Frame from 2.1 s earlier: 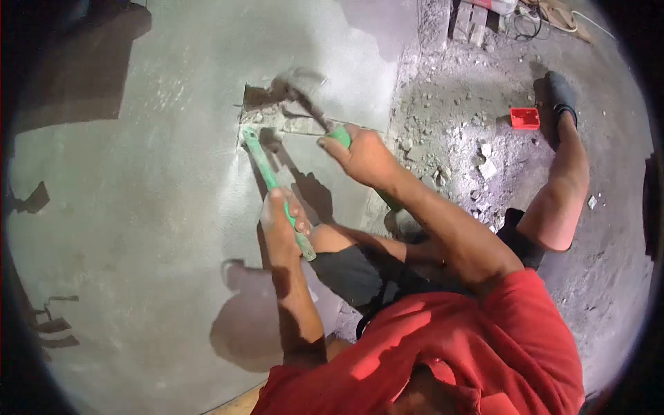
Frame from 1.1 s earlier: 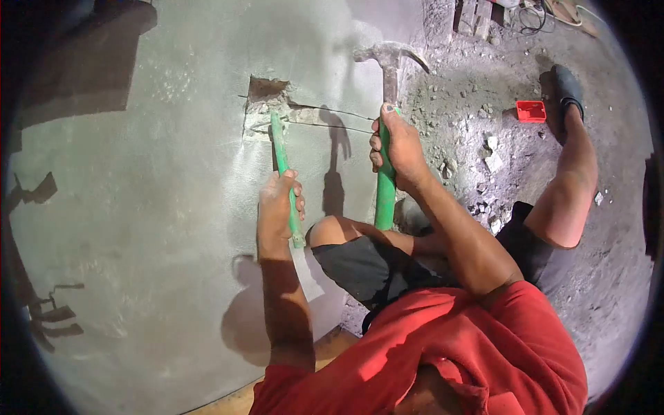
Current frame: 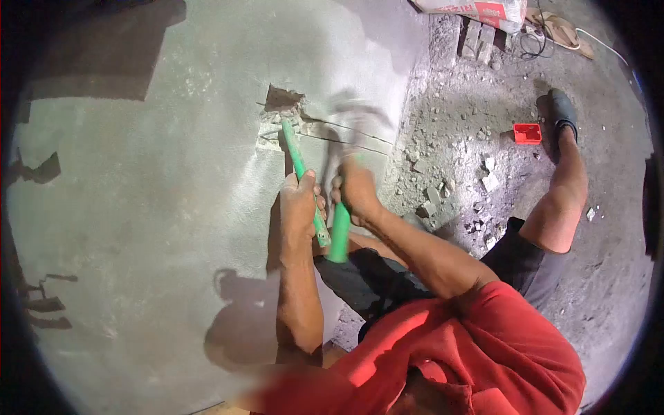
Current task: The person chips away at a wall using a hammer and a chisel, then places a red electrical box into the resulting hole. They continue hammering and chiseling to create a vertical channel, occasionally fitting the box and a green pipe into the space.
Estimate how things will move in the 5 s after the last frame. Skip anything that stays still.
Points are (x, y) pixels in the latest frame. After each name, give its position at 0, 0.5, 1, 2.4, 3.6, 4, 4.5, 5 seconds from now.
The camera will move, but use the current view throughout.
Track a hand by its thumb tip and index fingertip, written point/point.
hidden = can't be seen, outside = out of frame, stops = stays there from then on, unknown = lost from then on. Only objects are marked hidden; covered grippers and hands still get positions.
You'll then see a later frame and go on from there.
claw hammer with green handle: (348, 176) (345, 165) (404, 153) (382, 161) (403, 149) (399, 138) (384, 131) (343, 157)
chisel with green pipe handle: (304, 182) (302, 186) (311, 188) (306, 189) (301, 191) (300, 193) (294, 190) (290, 192)
left hand: (313, 169)/(313, 178) (310, 170)/(310, 179) (313, 178)/(321, 183) (308, 171)/(314, 176) (302, 177)/(306, 185) (299, 178)/(307, 187) (286, 171)/(300, 184) (279, 175)/(298, 187)
right hand: (346, 146)/(337, 169) (334, 144)/(334, 167) (400, 134)/(393, 155) (372, 141)/(366, 160) (394, 138)/(391, 155) (384, 138)/(386, 150) (368, 134)/(376, 150) (324, 166)/(343, 160)

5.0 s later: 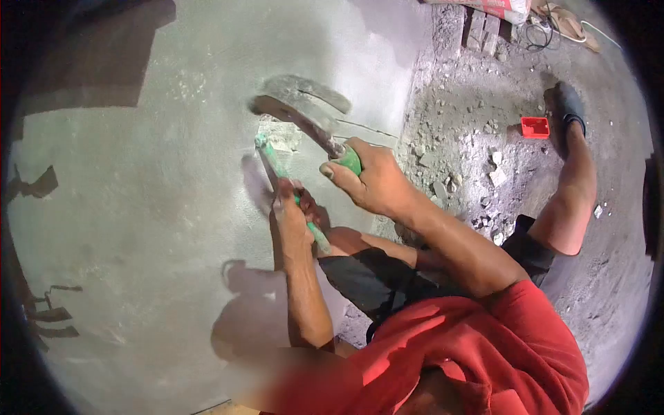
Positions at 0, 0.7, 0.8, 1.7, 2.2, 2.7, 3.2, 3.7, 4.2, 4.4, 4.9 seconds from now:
claw hammer with green handle: (345, 158) (362, 138) (393, 137) (336, 159) (403, 135) (403, 167) (396, 169) (368, 179) (375, 169) (349, 177) (367, 174)
chisel with green pipe handle: (293, 193) (341, 175) (351, 181) (296, 197) (312, 201) (304, 195) (303, 191) (307, 192) stops
left hand: (280, 176)/(300, 187) (341, 178)/(330, 188) (360, 182)/(351, 185) (282, 174)/(299, 185) (313, 183)/(320, 189) (303, 170)/(308, 181) (303, 166)/(307, 176) (310, 168)/(310, 175) (315, 162)/(313, 171) (313, 159)/(313, 168) (309, 163)/(310, 171)
right hand: (326, 168)/(346, 160) (347, 153)/(367, 147) (376, 139)/(392, 138) (320, 163)/(337, 152) (392, 127)/(392, 138) (405, 137)/(391, 157) (398, 140)/(384, 159) (356, 156)/(351, 177) (375, 140)/(362, 161) (342, 147)/(338, 171) (353, 151)/(348, 174)

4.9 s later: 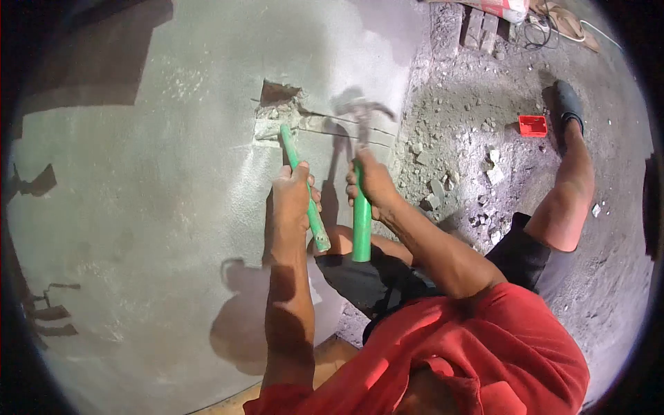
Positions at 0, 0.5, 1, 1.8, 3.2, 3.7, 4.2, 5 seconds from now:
claw hammer with green handle: (363, 171) (352, 179) (345, 170) (376, 160) (385, 120) (365, 122) (333, 132) (410, 119)
chisel with green pipe handle: (304, 188) (301, 190) (299, 188) (301, 186) (287, 178) (290, 173) (296, 168) (283, 180)
left hand: (305, 161)/(306, 168) (304, 165)/(304, 173) (303, 161)/(302, 170) (304, 158)/(303, 168) (283, 155)/(292, 166) (287, 144)/(296, 156) (292, 137)/(299, 146) (286, 162)/(294, 170)
right hand: (349, 148)/(344, 171) (352, 143)/(344, 165) (338, 149)/(335, 171) (373, 133)/(366, 151) (372, 113)/(369, 132) (346, 114)/(351, 127) (319, 131)/(334, 143) (399, 109)/(397, 131)

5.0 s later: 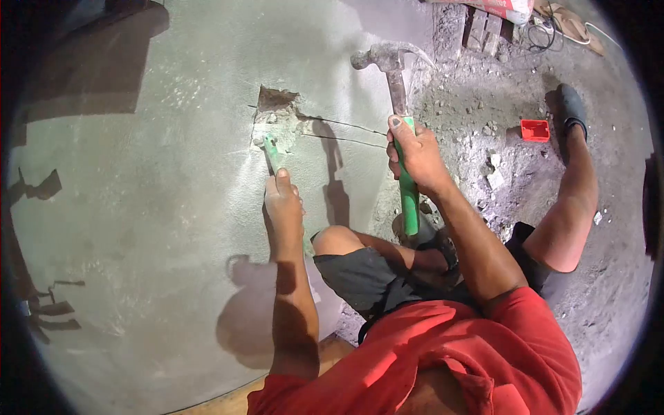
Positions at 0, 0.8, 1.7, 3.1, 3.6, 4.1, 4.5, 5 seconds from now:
claw hammer with green handle: (404, 127) (369, 163) (361, 183) (485, 185) (425, 202) (435, 181) (448, 165) (359, 169)
chisel with green pipe handle: (280, 185) (291, 179) (290, 179) (451, 143) (392, 161) (298, 189) (281, 188) (278, 192)
left hand: (282, 167)/(291, 175) (297, 157)/(289, 165) (299, 158)/(295, 163) outside (387, 202)/(377, 183) (302, 188)/(304, 188) (282, 190)/(289, 195) (277, 190)/(290, 200)
right hand: (392, 117)/(391, 138) (345, 169)/(358, 160) (330, 183)/(330, 161) (463, 176)/(463, 178) (404, 207)/(405, 208) (418, 187)/(432, 184) (436, 153)/(438, 170) (350, 158)/(344, 175)

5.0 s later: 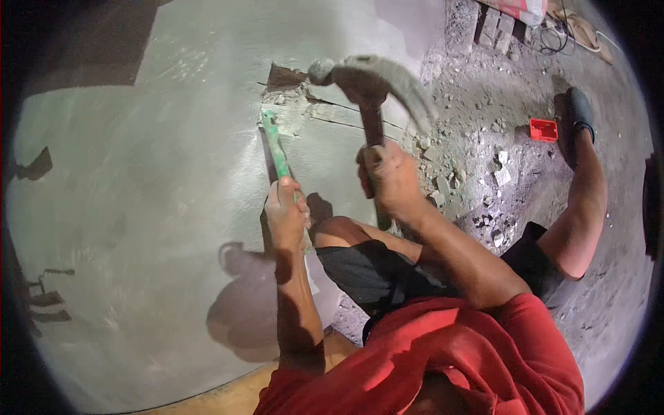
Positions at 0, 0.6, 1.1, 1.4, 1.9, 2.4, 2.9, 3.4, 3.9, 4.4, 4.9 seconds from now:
claw hammer with green handle: (377, 154) (339, 132) (400, 137) (390, 138) (364, 170) (338, 154) (403, 130) (388, 133) (378, 132) (356, 146) (339, 131)
chisel with green pipe handle: (285, 176) (284, 180) (283, 172) (285, 175) (281, 179) (280, 176) (307, 179) (294, 180) (301, 179) (287, 171) (302, 175)
left hand: (284, 174)/(297, 185) (284, 170)/(297, 181) (287, 171)/(292, 188) (289, 174)/(292, 186) (281, 177)/(291, 192) (282, 177)/(290, 191) (314, 177)/(321, 191) (291, 171)/(304, 181) (305, 179)/(309, 192) (288, 167)/(300, 180) (300, 166)/(312, 179)
right hand: (369, 141)/(360, 159) (322, 130)/(339, 134) (402, 129)/(392, 151) (390, 128)/(379, 152) (344, 181)/(346, 171) (326, 154)/(338, 155) (394, 122)/(396, 140) (375, 124)/(378, 144) (354, 128)/(355, 137) (330, 141)/(338, 146) (321, 133)/(335, 132)

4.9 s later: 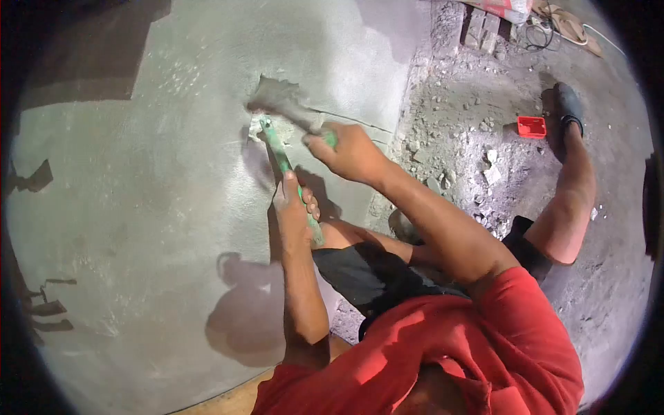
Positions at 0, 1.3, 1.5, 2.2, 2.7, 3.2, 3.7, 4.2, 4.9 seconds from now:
claw hammer with green handle: (327, 138) (477, 183) stops
chisel with green pipe handle: (293, 182) (376, 185) (356, 177) (329, 180) (378, 182) (373, 183) (375, 179) (373, 179) (379, 174)
red electrical box: (531, 127) (497, 126) (421, 89) (320, 90) (253, 131) (251, 127) (262, 124) (263, 121) (256, 124)
left hand: (291, 174)/(303, 185) (383, 183)/(384, 192) (363, 179)/(359, 184) (332, 181)/(343, 186) (383, 186)/(380, 173) (371, 189)/(368, 181) (369, 185)/(368, 184) (363, 187)/(365, 186) (377, 181)/(370, 179)
right hand: (309, 141)/(323, 140) (492, 125)/(500, 127) (419, 93)/(425, 89) (314, 110)/(329, 88) (269, 123)/(289, 126) (258, 118)/(276, 123) (257, 118)/(270, 125) (256, 116)/(267, 123) (259, 112)/(268, 124)

